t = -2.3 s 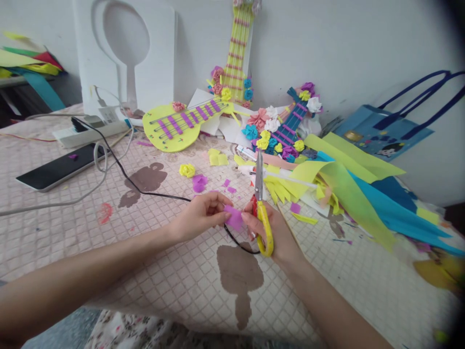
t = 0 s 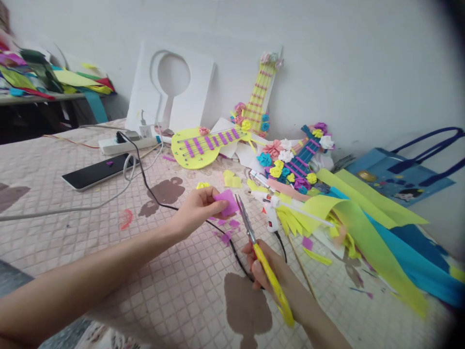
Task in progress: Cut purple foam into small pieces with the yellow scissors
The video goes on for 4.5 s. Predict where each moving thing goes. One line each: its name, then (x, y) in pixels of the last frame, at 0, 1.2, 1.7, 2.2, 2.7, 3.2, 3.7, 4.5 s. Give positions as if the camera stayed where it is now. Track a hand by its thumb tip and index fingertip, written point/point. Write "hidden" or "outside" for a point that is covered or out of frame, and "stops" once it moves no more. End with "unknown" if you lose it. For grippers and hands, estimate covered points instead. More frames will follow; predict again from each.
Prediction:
yellow-handled scissors: (256, 250) (252, 252) (254, 253) (254, 252) (259, 241) (258, 244) (267, 238) (257, 248)
small purple foam piece: (227, 203) (227, 204) (229, 209) (230, 211) (231, 221) (236, 267) (242, 246) (230, 202)
left hand: (232, 203)/(222, 206) (230, 204)/(222, 206) (233, 211)/(223, 211) (233, 213)/(225, 214) (237, 222)/(226, 222) (243, 273)/(235, 268) (251, 242)/(242, 244) (231, 200)/(221, 204)
right hand: (243, 263)/(246, 260) (241, 263)/(252, 268) (244, 261)/(250, 268) (242, 261)/(251, 267) (256, 250)/(251, 261) (239, 259)/(248, 252) (246, 250)/(256, 246) (246, 254)/(246, 258)

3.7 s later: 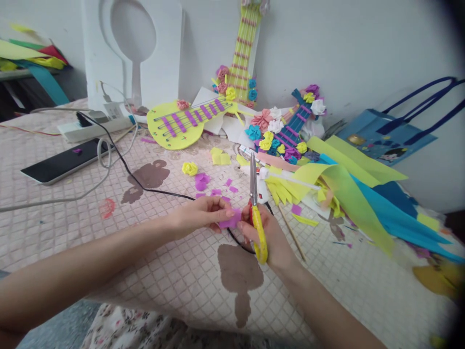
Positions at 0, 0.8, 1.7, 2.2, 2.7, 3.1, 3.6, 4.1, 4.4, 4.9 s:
yellow-handled scissors: (255, 209) (245, 219) (243, 221) (244, 221) (244, 222) (243, 223) (243, 222) (241, 220) (250, 212) (254, 208)
small purple foam piece: (230, 219) (213, 178) (214, 180) (215, 181) (213, 183) (214, 184) (215, 187) (216, 187) (222, 203) (224, 223)
left hand: (238, 215)/(230, 218) (214, 175)/(205, 181) (215, 177)/(204, 183) (215, 179)/(205, 185) (214, 180)/(203, 186) (215, 180)/(203, 186) (217, 184)/(206, 189) (216, 183)/(205, 189) (227, 202)/(215, 204) (229, 223)/(225, 227)
right hand: (235, 223)/(245, 218) (233, 226)/(236, 230) (231, 228)/(238, 236) (238, 228)/(235, 237) (236, 228)/(236, 236) (235, 229)/(236, 237) (233, 229)/(237, 237) (232, 230)/(238, 239) (243, 219)/(240, 229) (232, 224)/(242, 221)

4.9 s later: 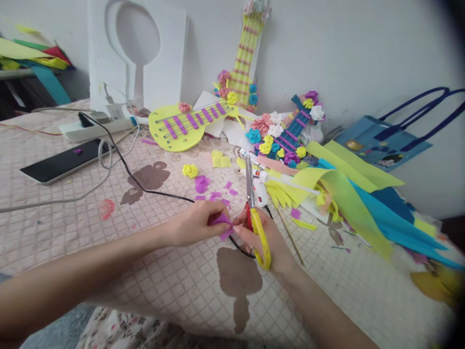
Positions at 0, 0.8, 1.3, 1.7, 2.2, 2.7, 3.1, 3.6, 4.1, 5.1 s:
yellow-handled scissors: (254, 211) (253, 216) (244, 225) (244, 225) (244, 226) (244, 226) (242, 225) (243, 226) (253, 214) (256, 211)
small purple foam piece: (224, 226) (219, 196) (214, 184) (213, 183) (213, 183) (212, 183) (212, 182) (213, 186) (222, 207) (230, 224)
left hand: (229, 226)/(224, 230) (225, 197)/(214, 202) (217, 186)/(214, 187) (217, 186)/(209, 188) (218, 185)/(210, 188) (217, 185)/(210, 187) (215, 185)/(209, 186) (217, 189)/(212, 190) (229, 209)/(219, 213) (235, 225)/(225, 224)
right hand: (232, 227)/(242, 224) (242, 221)/(239, 226) (238, 230)/(235, 240) (232, 231)/(236, 240) (232, 233)/(237, 240) (230, 233)/(239, 242) (231, 234)/(240, 242) (240, 235)/(237, 244) (237, 223)/(241, 231) (236, 226)/(243, 221)

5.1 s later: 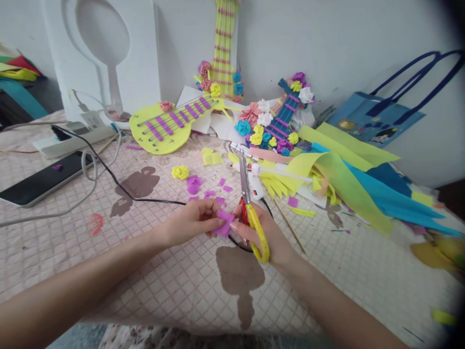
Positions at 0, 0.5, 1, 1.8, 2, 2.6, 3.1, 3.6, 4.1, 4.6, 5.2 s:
yellow-handled scissors: (249, 207) (251, 205) (251, 205) (259, 202) (258, 202) (248, 214) (244, 215) (243, 218) (244, 217) (244, 218) (241, 221)
small purple foam piece: (225, 223) (226, 226) (228, 222) (228, 212) (227, 208) (216, 169) (216, 173) (214, 176) (214, 176) (213, 176) (210, 177)
left hand: (229, 224)/(220, 224) (230, 224)/(222, 225) (234, 231)/(230, 220) (228, 213)/(220, 217) (225, 209)/(217, 213) (217, 171)/(206, 176) (216, 174)/(206, 180) (214, 176)/(205, 182) stops
right hand: (229, 225)/(238, 218) (233, 224)/(241, 218) (231, 221)/(240, 217) (237, 216)/(245, 213) (237, 212)/(242, 216) (232, 232)/(243, 228) (230, 230)/(243, 228) (230, 231)/(239, 229) (231, 227)/(240, 228) (232, 228)/(240, 229) (229, 231)/(237, 234)

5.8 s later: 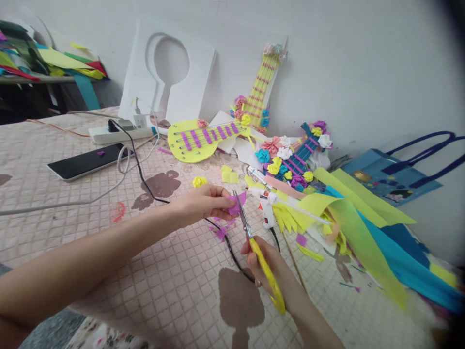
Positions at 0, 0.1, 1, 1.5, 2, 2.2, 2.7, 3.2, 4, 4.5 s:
yellow-handled scissors: (254, 244) (253, 244) (258, 232) (263, 229) (261, 231) (265, 229) (266, 230) (273, 227) (270, 228) (268, 231)
small purple foam piece: (236, 204) (236, 204) (236, 236) (242, 246) (242, 248) (245, 244) (246, 243) (250, 240) (250, 242) (249, 244)
left hand: (241, 204)/(230, 205) (240, 204)/(230, 205) (244, 240)/(238, 231) (239, 252)/(243, 237) (241, 247)/(242, 237) (238, 233)/(234, 232) (246, 238)/(237, 242) (238, 235)/(248, 222) (251, 245)/(243, 245) (254, 248)/(244, 236)
right hand: (242, 249)/(248, 260) (242, 249)/(247, 259) (243, 245)/(250, 246) (245, 247)/(254, 238) (245, 247)/(254, 241) (248, 245)/(257, 239) (249, 245)/(257, 238) (255, 240)/(262, 237) (252, 243)/(259, 239) (248, 244)/(256, 239)

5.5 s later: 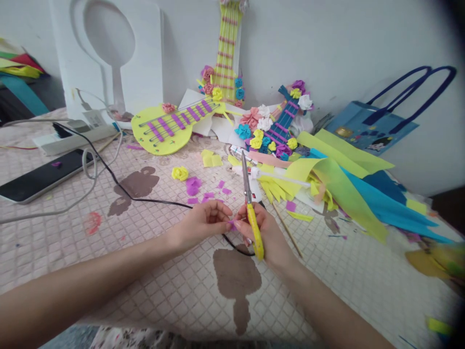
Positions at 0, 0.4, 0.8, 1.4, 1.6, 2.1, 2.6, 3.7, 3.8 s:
small purple foam piece: (232, 225) (232, 227) (232, 224) (234, 224) (234, 225) (233, 224) (234, 222) (234, 214) (233, 215)
left hand: (236, 228)/(230, 218) (233, 229)/(229, 216) (238, 235)/(233, 222) (240, 226)/(232, 231) (239, 224)/(231, 229) (239, 224)/(230, 229) (235, 214)/(234, 230) (232, 213)/(225, 219) (232, 213)/(226, 219)
right hand: (231, 225)/(241, 218) (227, 228)/(239, 217) (232, 221)/(243, 214) (235, 220)/(245, 215) (237, 219)/(245, 215) (233, 220)/(244, 215) (236, 218)/(246, 215) stops

